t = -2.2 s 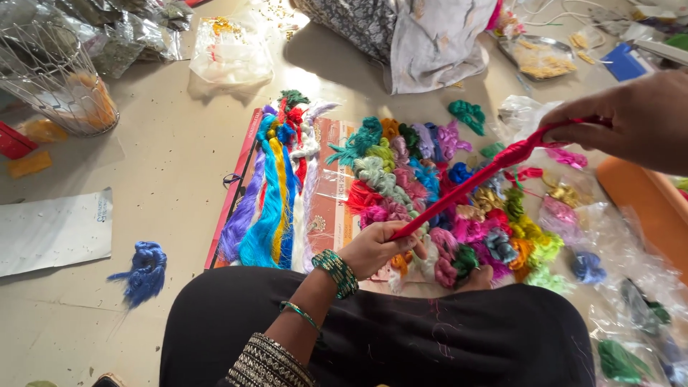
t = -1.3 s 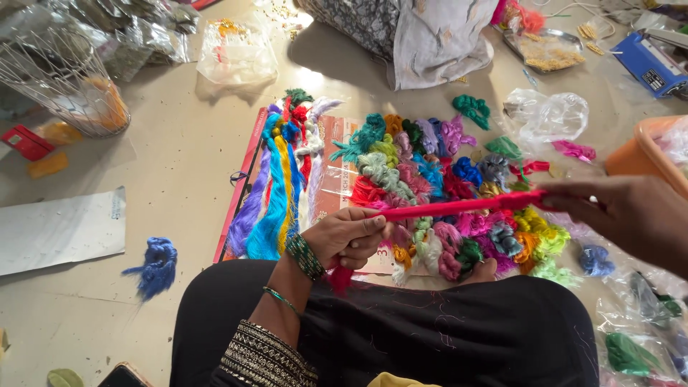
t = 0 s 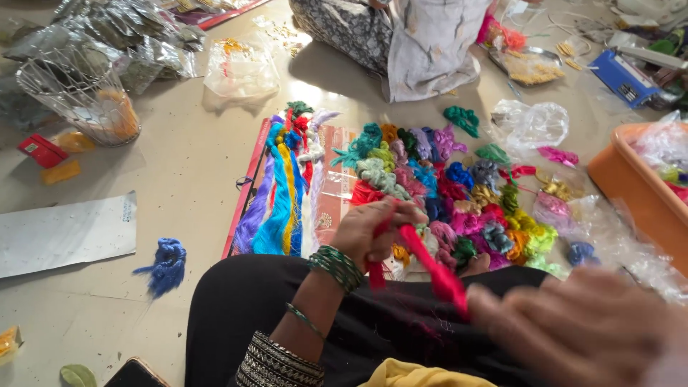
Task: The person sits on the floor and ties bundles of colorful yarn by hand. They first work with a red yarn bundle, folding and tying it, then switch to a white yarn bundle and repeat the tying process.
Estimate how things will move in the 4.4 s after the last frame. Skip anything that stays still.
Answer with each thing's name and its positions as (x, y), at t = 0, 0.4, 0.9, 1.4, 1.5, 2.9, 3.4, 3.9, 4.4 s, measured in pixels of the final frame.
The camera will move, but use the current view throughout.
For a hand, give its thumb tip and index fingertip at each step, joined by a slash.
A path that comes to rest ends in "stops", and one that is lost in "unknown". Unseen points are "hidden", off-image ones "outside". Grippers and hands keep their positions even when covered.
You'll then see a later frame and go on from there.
red yarn bundle: (421, 254) (423, 202) (414, 214) (382, 214) (380, 214) (378, 211) (364, 210) (362, 211) (370, 210)
left hand: (381, 196)/(403, 206) (404, 215)/(427, 234) (417, 230)/(423, 243) (384, 199)/(397, 212) (381, 201)/(388, 220) (381, 221)/(379, 230) (374, 218)/(366, 230) (379, 231)/(372, 231) (384, 226)/(374, 231)
right hand: (529, 334)/(484, 291) (466, 133)/(461, 120) (429, 176)/(423, 173) (414, 199)/(396, 184) (410, 200)/(394, 182) (405, 209)/(408, 200) (392, 221)/(386, 218) (386, 226)/(384, 219) (389, 221)/(391, 214)

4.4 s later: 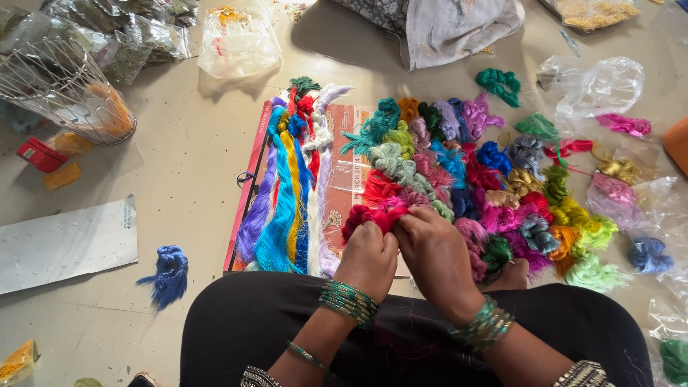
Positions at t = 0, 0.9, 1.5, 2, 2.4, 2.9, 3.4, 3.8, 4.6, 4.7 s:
red yarn bundle: (374, 218) (383, 227) (390, 228) (404, 211) (391, 211) (403, 210) (397, 221) (400, 208) stops
left hand: (392, 235)/(382, 240) (381, 236)/(373, 237) (390, 241)/(391, 235) (394, 228)/(390, 208) (387, 227)/(394, 210) (384, 224)/(387, 200) (375, 225)/(380, 205) (377, 216)/(376, 201) (377, 224)/(382, 214) (381, 223)/(387, 213)
right hand: (396, 233)/(399, 224) (389, 245)/(392, 228) (394, 248)/(397, 235) (408, 226)/(411, 214) (400, 227)/(402, 208) (405, 221)/(403, 223) (402, 229)/(400, 234) (407, 213)/(400, 215) (424, 199)/(420, 212) (414, 204)/(406, 217)

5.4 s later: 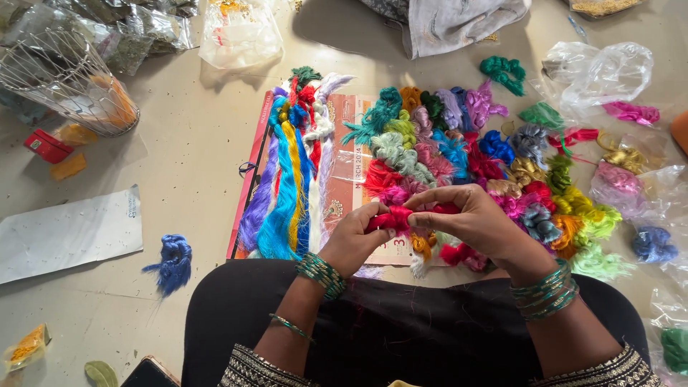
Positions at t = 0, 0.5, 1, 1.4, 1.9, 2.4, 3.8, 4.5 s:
red yarn bundle: (402, 218) (397, 218) (398, 216) (399, 216) (400, 219) (403, 214) (418, 195) (426, 223)
left hand: (392, 232)/(394, 221) (382, 223)/(392, 211) (375, 221)/(378, 211) (374, 222)/(376, 211) (375, 219)/(378, 211) (372, 213)/(375, 205) (361, 206)/(361, 208) (322, 200)/(322, 190)
right hand: (418, 220)/(409, 209) (414, 221)/(407, 218) (414, 220)/(402, 208) (404, 222)/(395, 208) (402, 224)/(397, 219) (400, 220)/(390, 207) (423, 205)/(416, 189) (420, 227)/(418, 215)

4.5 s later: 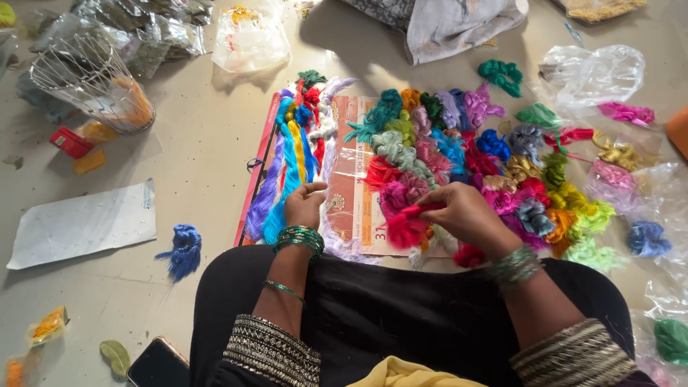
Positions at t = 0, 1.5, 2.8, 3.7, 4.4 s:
red yarn bundle: (421, 216) (421, 213) (443, 191) (425, 205) (451, 192)
left hand: (324, 196)/(324, 187) (347, 207)/(347, 193) (296, 202)/(301, 207) (361, 206)/(347, 167) (381, 211)/(385, 225)
right hand: (415, 219)/(415, 209) (425, 219)/(421, 207) (468, 195)/(461, 185) (435, 208)/(433, 199) (469, 194)/(464, 185)

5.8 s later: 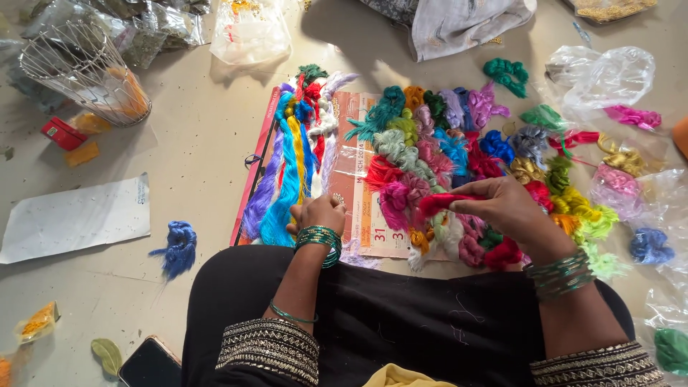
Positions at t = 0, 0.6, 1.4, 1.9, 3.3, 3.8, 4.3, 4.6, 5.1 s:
red yarn bundle: (443, 203) (425, 214) (424, 210) (411, 225) (421, 183) (410, 213) (409, 209) (412, 219) (399, 200)
left hand: (342, 206)/(336, 207) (401, 222)/(402, 213) (367, 214)/(369, 214) (415, 242)/(412, 223) (358, 183)/(348, 207) (389, 225)/(378, 240) (414, 230)/(411, 247) (405, 231)/(405, 242) (397, 202)/(398, 213)
right hand: (456, 206)/(452, 196) (428, 220)/(422, 210) (432, 214)/(431, 207) (413, 227)/(408, 223) (470, 184)/(466, 175) (423, 207)/(409, 191) (418, 193)/(402, 190) (422, 192)/(406, 189) (416, 197)/(399, 200)

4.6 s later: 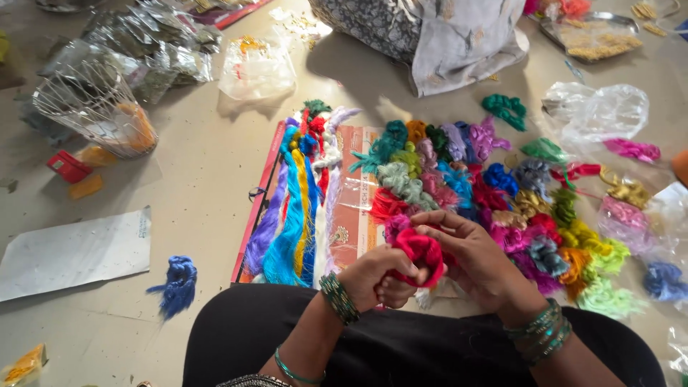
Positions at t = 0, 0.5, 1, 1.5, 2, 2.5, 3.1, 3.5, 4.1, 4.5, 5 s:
red yarn bundle: (420, 254) (406, 234) (412, 232) (418, 234) (423, 235) (422, 235) (415, 234) (408, 229) (421, 243) (419, 235) (418, 237)
left hand: (414, 267)/(414, 279) (404, 236)/(405, 247) (413, 242)/(410, 237) (413, 242)/(411, 227) (419, 245)/(417, 236) (412, 242)/(410, 241) (410, 242)/(401, 247) (407, 239)/(405, 240) (410, 246)/(415, 238) (430, 259)/(425, 236) (422, 259)/(415, 232)
right hand: (429, 226)/(413, 223) (423, 231)/(406, 235) (432, 234)/(420, 227) (439, 228)/(427, 223) (448, 224)/(432, 215) (444, 224)/(431, 227) (426, 227)/(410, 225) (435, 231)/(426, 218) (432, 236)/(434, 227) (426, 236)/(423, 218) (440, 231)/(433, 218)

